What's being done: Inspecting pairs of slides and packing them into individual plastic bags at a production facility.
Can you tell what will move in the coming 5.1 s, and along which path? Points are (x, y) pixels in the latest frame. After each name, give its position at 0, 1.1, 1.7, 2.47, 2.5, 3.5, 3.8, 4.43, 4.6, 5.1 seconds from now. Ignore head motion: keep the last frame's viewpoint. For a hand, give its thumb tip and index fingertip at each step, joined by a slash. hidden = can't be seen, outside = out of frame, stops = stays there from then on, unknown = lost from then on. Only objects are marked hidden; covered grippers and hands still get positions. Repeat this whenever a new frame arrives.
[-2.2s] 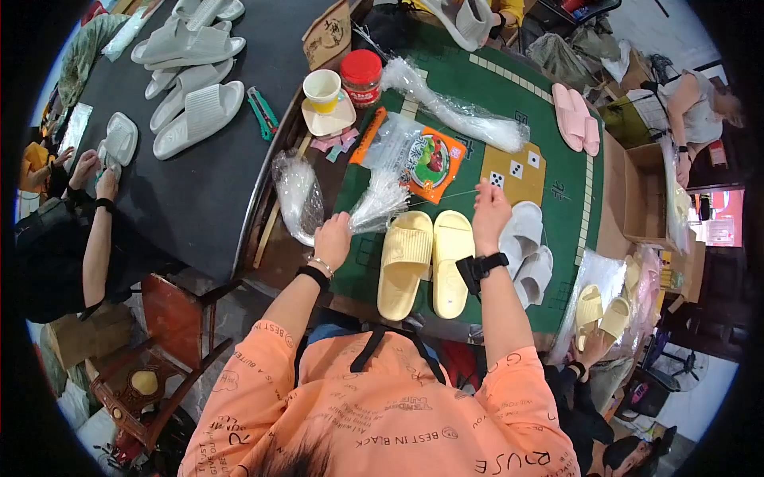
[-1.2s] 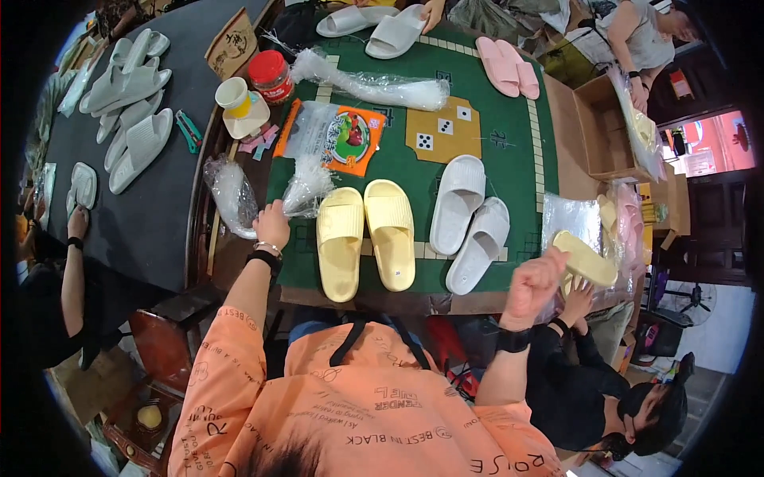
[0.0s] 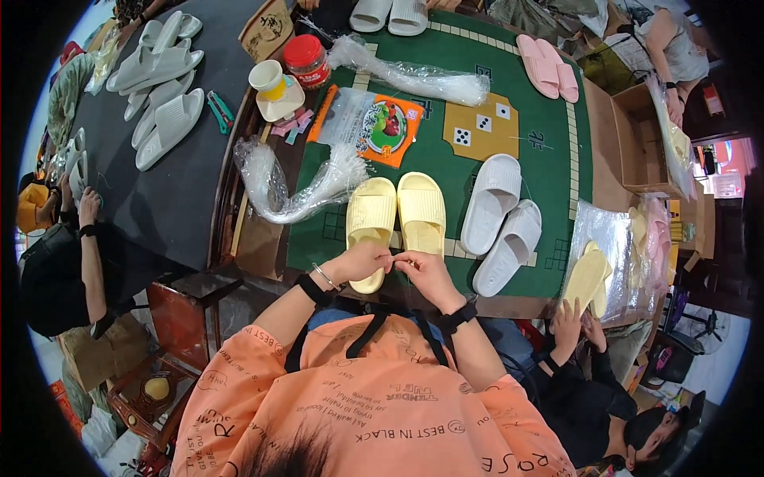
yellow slide sandal: (370, 227) (380, 225) (376, 239) (377, 253) stops
yellow slide sandal: (421, 221) (421, 221) (421, 221) (419, 217) (421, 217) (414, 239) stops
thin clear plastic tie: (393, 258) (380, 220) (389, 222) (414, 193) (416, 194) (409, 183) (402, 183) (402, 190) (398, 194) (412, 194)
left hand: (391, 262)/(387, 269) (383, 193)/(373, 196) (376, 182)/(372, 187) (416, 194)/(413, 194) (416, 194)/(413, 195) (411, 189)/(411, 190) (385, 185)/(393, 180) (396, 189)/(402, 191) (394, 197)/(397, 201) (405, 196)/(407, 197)
right hand: (400, 265)/(398, 261) (381, 230)/(382, 234) (407, 250)/(402, 244) (420, 220)/(419, 217) (420, 219)/(418, 216) (415, 187)/(416, 179) (419, 183)/(409, 184) (404, 193)/(403, 194) (406, 193)/(407, 192) (421, 190)/(416, 193)

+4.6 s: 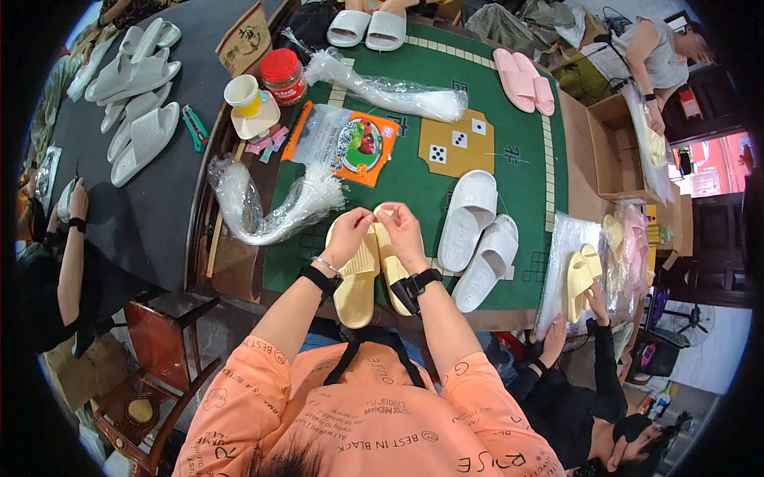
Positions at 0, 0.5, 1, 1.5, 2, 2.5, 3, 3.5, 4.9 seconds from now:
yellow slide sandal: (356, 274) (356, 274) (356, 274) (356, 274) (356, 274) (356, 274) (356, 274) (356, 274) (369, 258)
yellow slide sandal: (393, 262) (393, 262) (393, 262) (393, 262) (393, 262) (393, 262) (393, 262) (393, 262) (412, 261)
left hand: (371, 217)/(374, 220) (382, 216)/(384, 217) (383, 214)/(384, 216) (383, 214)/(385, 215) (382, 212)/(385, 214) (385, 212)/(386, 213) (382, 213)/(383, 216) (381, 215)/(381, 219) (356, 273)/(346, 248)
right hand: (383, 212)/(384, 211) (398, 209)/(393, 212) (395, 209)/(390, 211) (397, 208)/(391, 211) (402, 205)/(393, 211) (396, 208)/(390, 210) (389, 211)/(386, 211) (386, 215)/(384, 216) (419, 256)/(426, 226)

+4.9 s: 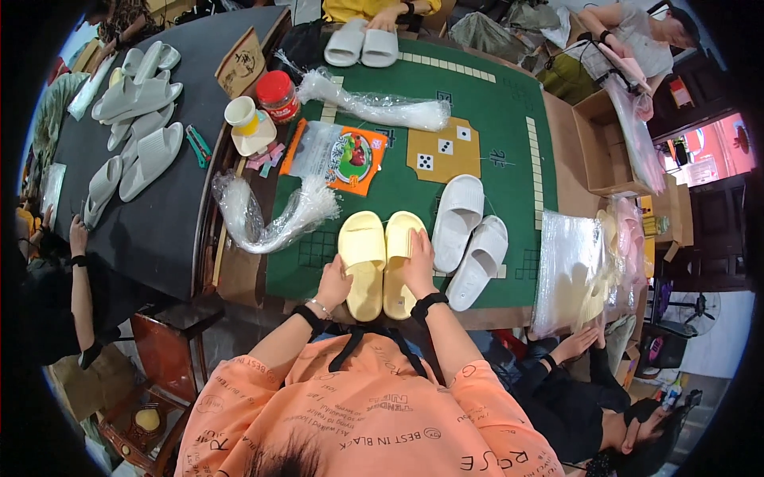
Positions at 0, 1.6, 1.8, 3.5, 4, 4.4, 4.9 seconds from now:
yellow slide sandal: (362, 264) (395, 245) (381, 236) stops
yellow slide sandal: (401, 264) (436, 225) (423, 217) (424, 224) stops
light gray ribbed slide sandal: (101, 191) (101, 191) (101, 191) (101, 191) (101, 191) (101, 191) (130, 187)
left hand: (351, 279)/(340, 256) (76, 122)/(90, 104) unknown
right hand: (410, 260)/(414, 230) (441, 255)/(448, 241) (431, 251)/(434, 242) (378, 286)/(377, 276) (358, 284)/(356, 276) (335, 278)/(335, 270) (73, 400)/(70, 379)

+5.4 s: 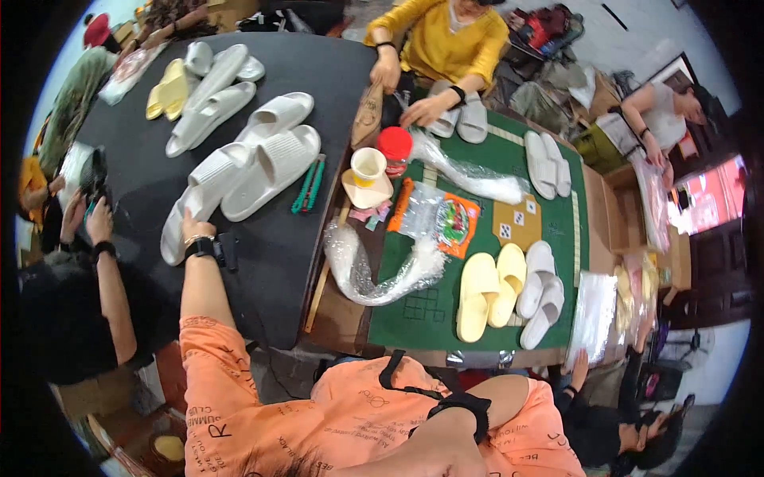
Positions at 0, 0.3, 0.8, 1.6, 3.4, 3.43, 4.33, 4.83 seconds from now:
yellow slide sandal: (476, 296) (476, 296) (476, 296) (498, 288) (508, 271) stops
yellow slide sandal: (507, 284) (507, 284) (507, 284) (527, 270) stops
light gray ribbed slide sandal: (201, 203) (181, 207) (194, 241) (479, 290) (452, 326) (453, 326) (450, 309) (450, 309)
light gray ribbed slide sandal: (215, 181) (198, 185) (148, 247) (473, 348) (468, 319) (468, 319) (480, 325) (480, 325)
left hand: (169, 225)/(170, 227) (167, 222)/(175, 225) (144, 262)/(154, 246) (468, 288)/(462, 277) (444, 280)/(452, 270) (446, 279)/(456, 267) (393, 290)/(387, 262) (396, 279)/(392, 257)
right hand: outside outside (460, 289)/(456, 270) (499, 273)/(493, 255) (466, 283)/(465, 279) (468, 281)/(467, 277) (434, 252)/(433, 239) (434, 252)/(433, 251)

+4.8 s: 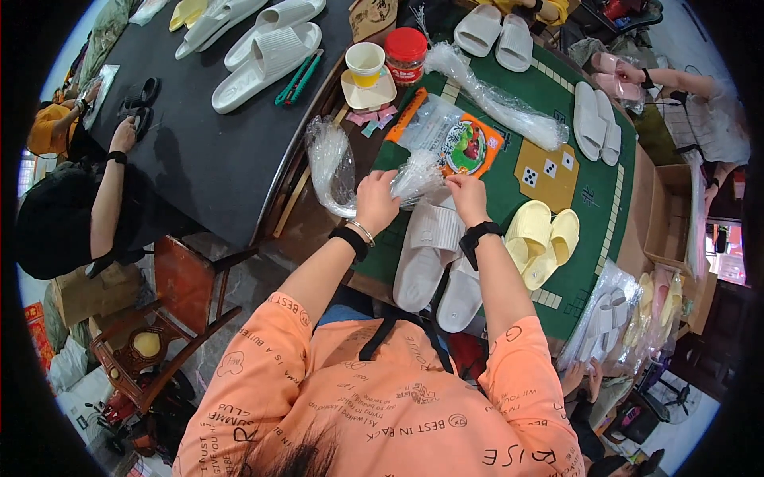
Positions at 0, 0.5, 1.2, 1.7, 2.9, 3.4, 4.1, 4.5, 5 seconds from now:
thin clear plastic tie: (442, 179) (474, 184) (600, 210) (576, 180) (565, 157) (560, 172) (599, 178) (612, 195) (577, 217)
left hand: (395, 198)/(396, 171) (390, 197)/(413, 168) (435, 207)/(441, 168) (558, 296)/(561, 271) (539, 275)/(548, 279) (547, 294)/(550, 294) (605, 321)/(609, 295) (592, 346)/(582, 344) (569, 200)/(568, 218)
right hand: (449, 182)/(450, 181) (488, 186)/(487, 186) (604, 209)/(603, 209) (566, 172)/(563, 176) (568, 153)/(563, 153) (564, 172)/(561, 169) (576, 191)/(575, 186) (598, 198)/(598, 197) (588, 224)/(585, 226)

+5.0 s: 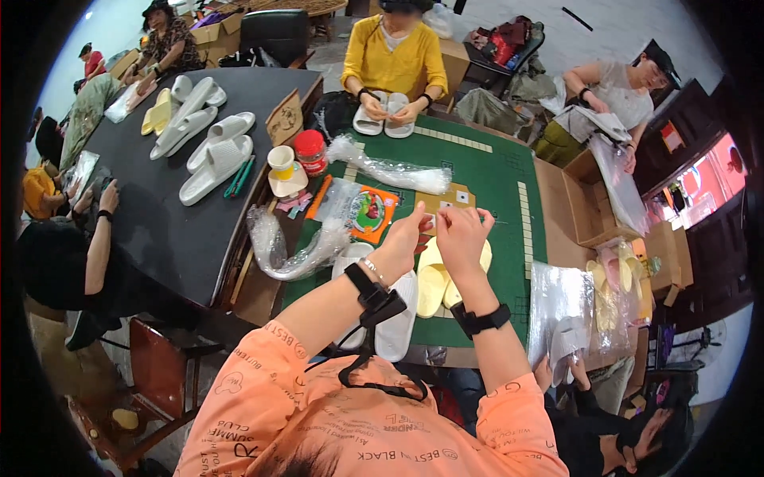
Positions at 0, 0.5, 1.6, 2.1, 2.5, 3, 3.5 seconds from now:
light gray ribbed slide sandal: (396, 316) (396, 316) (396, 316) (396, 316) (396, 316) (396, 316) (385, 279)
thin clear plastic tie: (434, 215) (414, 177) (412, 180) (389, 206) (401, 280) (345, 316) (355, 300)
left hand: (422, 205)/(432, 221) (410, 172)/(419, 181) (401, 198)/(399, 197) (385, 202)/(390, 206) (394, 291)/(397, 296) (343, 320)/(348, 321) (354, 310)/(356, 311)
right hand: (443, 215)/(443, 218) (374, 279)/(390, 260) (344, 276)/(361, 251) (365, 282)/(372, 268) (434, 246)/(423, 248) (408, 320)/(423, 309) (411, 296)/(414, 280)

